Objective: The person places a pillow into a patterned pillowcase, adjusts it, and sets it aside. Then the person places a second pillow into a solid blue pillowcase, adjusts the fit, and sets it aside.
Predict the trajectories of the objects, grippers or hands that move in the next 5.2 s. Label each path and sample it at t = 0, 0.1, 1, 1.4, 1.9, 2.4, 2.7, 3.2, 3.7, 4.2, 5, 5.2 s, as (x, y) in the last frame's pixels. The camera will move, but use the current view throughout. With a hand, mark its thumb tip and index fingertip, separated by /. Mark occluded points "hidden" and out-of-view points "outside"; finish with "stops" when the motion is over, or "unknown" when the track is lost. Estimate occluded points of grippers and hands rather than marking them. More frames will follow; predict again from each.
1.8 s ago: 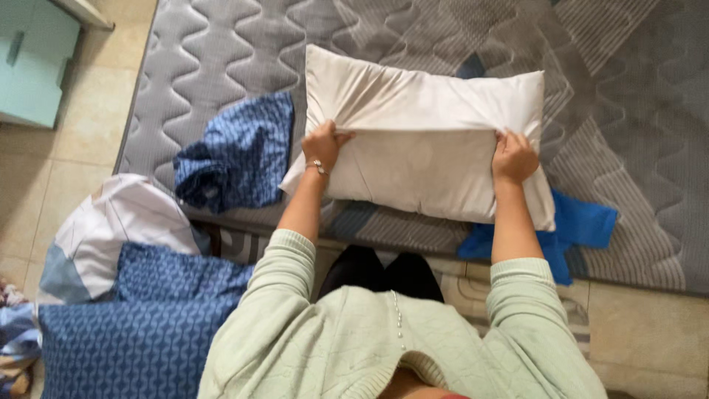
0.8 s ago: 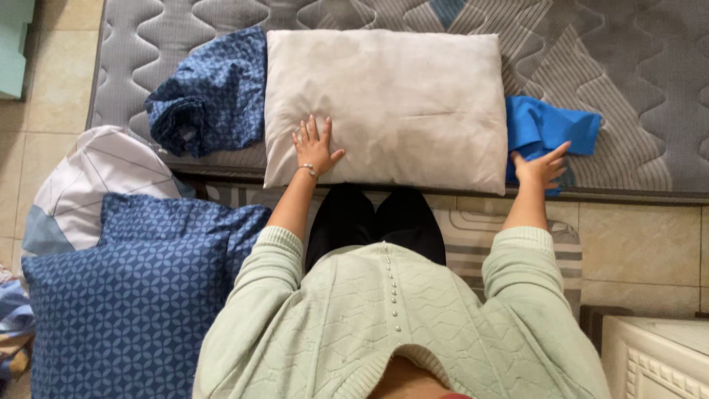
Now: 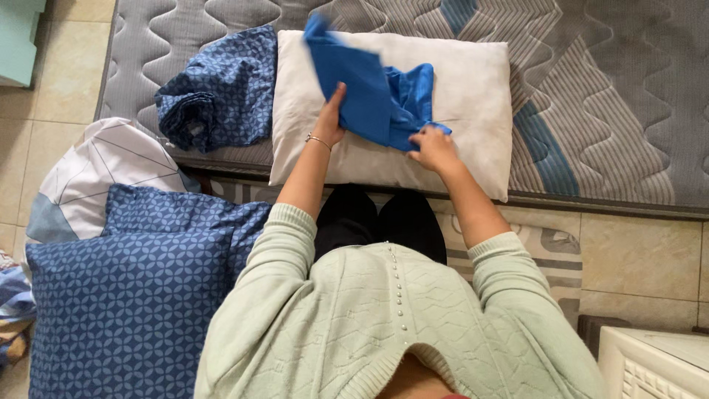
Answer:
solid blue pillowcase: (371, 94) (372, 104) (410, 79) (405, 124) (394, 97) (378, 131) (374, 124) (397, 62) (388, 97) (391, 97) (391, 98) (390, 113)
left hand: (338, 86)/(352, 87) (349, 92)/(354, 93) (266, 78)/(266, 73) (339, 132)/(322, 129) (284, 75)/(285, 68) (290, 98)/(285, 103) (281, 72)/(279, 72) (278, 98)/(280, 91) (299, 127)/(295, 117) (294, 109)/(286, 116) (308, 141)/(301, 138) (300, 176)/(288, 174)
right hand: (409, 158)/(411, 141) (408, 151)/(412, 135) (494, 66)/(497, 57) (461, 131)/(487, 128) (532, 97)/(529, 100) (467, 100)/(482, 89) (447, 81)/(458, 86) (517, 79)/(509, 74) (465, 142)/(480, 120) (486, 117)/(490, 117) (461, 149)/(465, 139) (464, 186)/(472, 181)

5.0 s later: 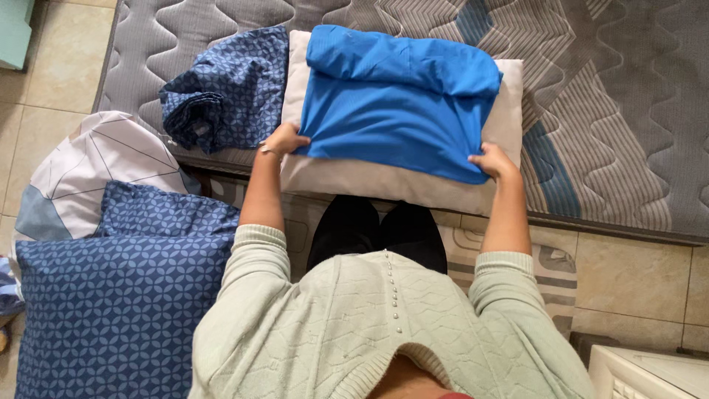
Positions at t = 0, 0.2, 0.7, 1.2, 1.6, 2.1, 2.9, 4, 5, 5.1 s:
solid blue pillowcase: (397, 103) (395, 118) (391, 119) (398, 111) (419, 104) (409, 107) (429, 122) (440, 75) (424, 119) (428, 109)
left hand: (312, 141)/(305, 138) (302, 176)/(291, 173) (312, 118)/(290, 107) (304, 27)/(303, 31) (276, 62)/(246, 35) (290, 123)/(291, 106) (329, 159)/(321, 143) (362, 138)/(358, 134) (369, 116)/(359, 110) (347, 94)/(341, 92)
right hand: (463, 157)/(468, 147) (465, 193)/(473, 189) (468, 146)/(489, 142) (492, 131)/(492, 127) (589, 71)/(635, 59) (433, 150)/(442, 152) (516, 120)/(551, 116) (583, 9)/outside (472, 113)/(479, 110) (501, 110)/(516, 107)

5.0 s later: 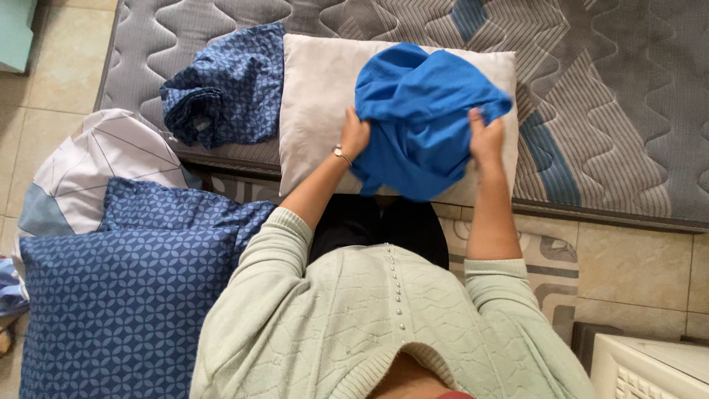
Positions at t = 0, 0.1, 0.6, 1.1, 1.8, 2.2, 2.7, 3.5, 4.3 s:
solid blue pillowcase: (423, 116) (427, 107) (429, 98) (439, 17) (384, 92) (384, 126) (389, 132) (382, 146) (405, 143)
left hand: (367, 114)/(357, 108) (344, 93)/(338, 90) (297, 53)/(295, 48) outside/(258, 6) (306, 114)/(300, 117) (270, 102)/(281, 106) (268, 106)/(299, 111) (262, 117)/(305, 119) (326, 168)/(325, 144)
right hand: (472, 109)/(479, 106) (502, 106)/(517, 102) (566, 67)/(564, 68) outside (489, 121)/(483, 119) (478, 174)/(469, 161) (478, 139)/(464, 142) (442, 168)/(443, 170) (504, 122)/(470, 116)

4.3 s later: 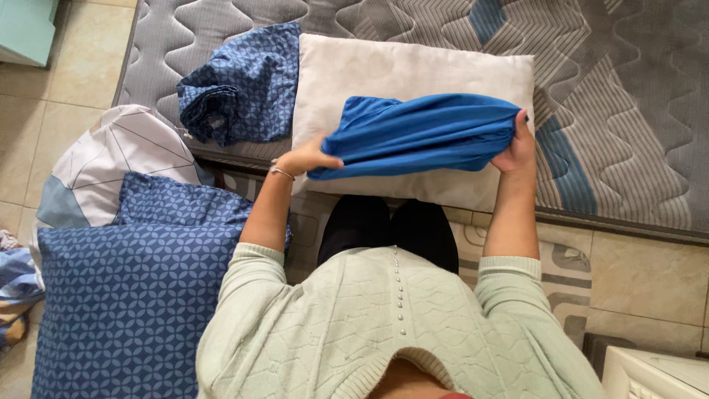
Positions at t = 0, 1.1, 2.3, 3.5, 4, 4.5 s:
white pillow: (412, 116) (412, 116) (682, 133) (398, 146) (395, 174) (396, 171)
solid blue pillowcase: (419, 135) (359, 150) (378, 123) (300, 95) (339, 81) (438, 50)
left hand: (338, 159)/(338, 135) (236, 114)/(256, 114) (315, 104)/(300, 99) (352, 76)/(352, 84) (343, 39)/(338, 23) (410, 38)/(419, 10)
right hand: (523, 115)/(487, 109) (426, 117)/(441, 97) (641, 116)/(631, 132) (410, 55)/(454, 34) (424, 121)/(412, 108) (395, 108)/(408, 67)

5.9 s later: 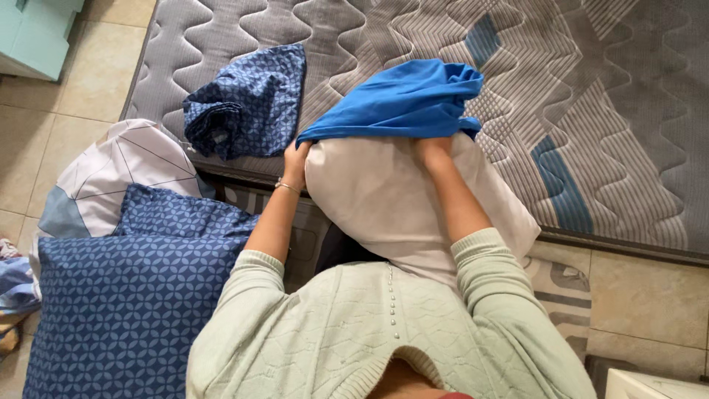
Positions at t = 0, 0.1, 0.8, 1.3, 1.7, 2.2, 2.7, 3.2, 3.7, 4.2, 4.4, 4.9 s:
white pillow: (410, 194) (410, 194) (443, 187) (437, 188) (429, 196) (435, 188) (429, 187) (431, 205) (432, 192) (432, 190) (436, 189) (420, 185)
solid blue pillowcase: (401, 102) (396, 103) (385, 115) (374, 133) (364, 137) (394, 120) (365, 132) (380, 129) (381, 121) (373, 131) (378, 123) (350, 127)
left hand: (310, 137)/(311, 134) (305, 141)/(312, 142) (378, 170)/(372, 167) (396, 192)/(371, 186) (352, 148)/(336, 137) (409, 172)/(407, 153) (342, 196)/(322, 183) (359, 194)/(349, 177) (348, 170)/(346, 172) (363, 187)/(361, 178) (357, 184)/(352, 175) (329, 185)/(321, 188)
right hand: (408, 126)/(421, 107) (394, 138)/(407, 115) (380, 141)/(383, 124) (357, 169)/(352, 158) (378, 169)/(368, 165) (363, 167)/(363, 148) (357, 170)/(365, 166) (371, 173)/(374, 170) (351, 199)/(356, 165) (344, 189)/(352, 155) (350, 159)/(361, 127) (341, 191)/(333, 170)

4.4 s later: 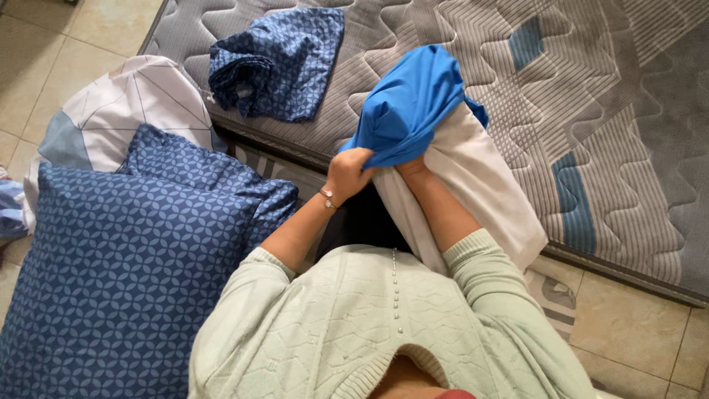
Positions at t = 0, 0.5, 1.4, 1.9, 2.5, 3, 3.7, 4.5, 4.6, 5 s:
white pillow: (454, 183) (437, 176) (424, 200) (432, 198) (434, 201) (435, 201) (438, 209) (434, 202) stops
solid blue pillowcase: (410, 105) (376, 105) (392, 116) (414, 118) (416, 112) (410, 109) (409, 110) (413, 113) (416, 109) (407, 114)
left hand: (377, 166)/(373, 155) (344, 162)/(335, 164) (405, 24)/(394, 35) (427, 62)/(426, 69) (407, 29)/(392, 5) outside (486, 151)/(479, 151) (459, 134)/(452, 117) (456, 142)/(463, 130) (435, 141)/(439, 133)
right hand: (371, 139)/(388, 108) (355, 171)/(350, 148) (433, 173)/(440, 164) (464, 181)/(468, 173) (470, 183)/(474, 177) (469, 182)/(471, 175) (475, 154)/(492, 135) (477, 123)/(481, 120) (484, 116)/(488, 116) (472, 152)/(474, 146)

